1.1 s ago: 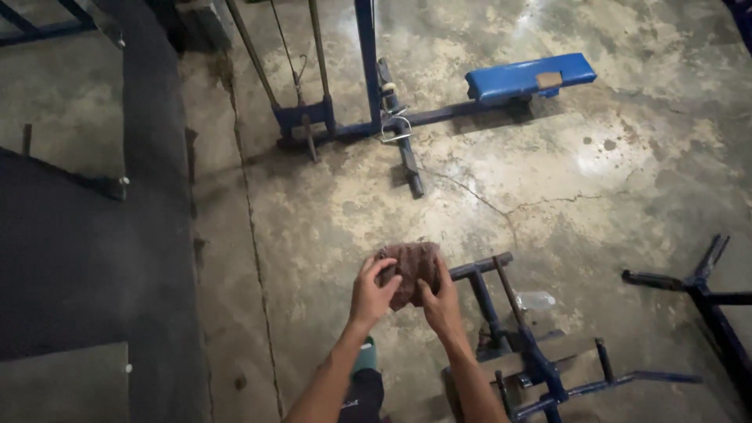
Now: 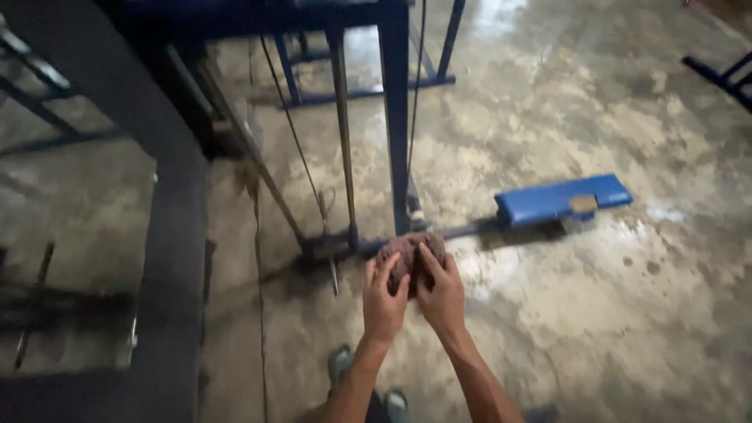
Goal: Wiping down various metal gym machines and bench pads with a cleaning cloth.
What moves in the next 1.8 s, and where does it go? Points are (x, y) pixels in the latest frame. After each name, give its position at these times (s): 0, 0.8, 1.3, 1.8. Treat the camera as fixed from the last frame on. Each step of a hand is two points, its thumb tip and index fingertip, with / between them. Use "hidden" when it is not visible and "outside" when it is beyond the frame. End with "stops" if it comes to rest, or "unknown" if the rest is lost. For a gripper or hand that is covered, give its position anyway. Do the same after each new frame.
brown cleaning cloth: (411, 255) (384, 42) (390, 41) (391, 39)
left hand: (407, 276)/(393, 254) (377, 60)/(374, 36) stops
right hand: (420, 277)/(421, 246) (384, 62)/(390, 23) (396, 63)/(400, 27) (398, 57)/(404, 26)

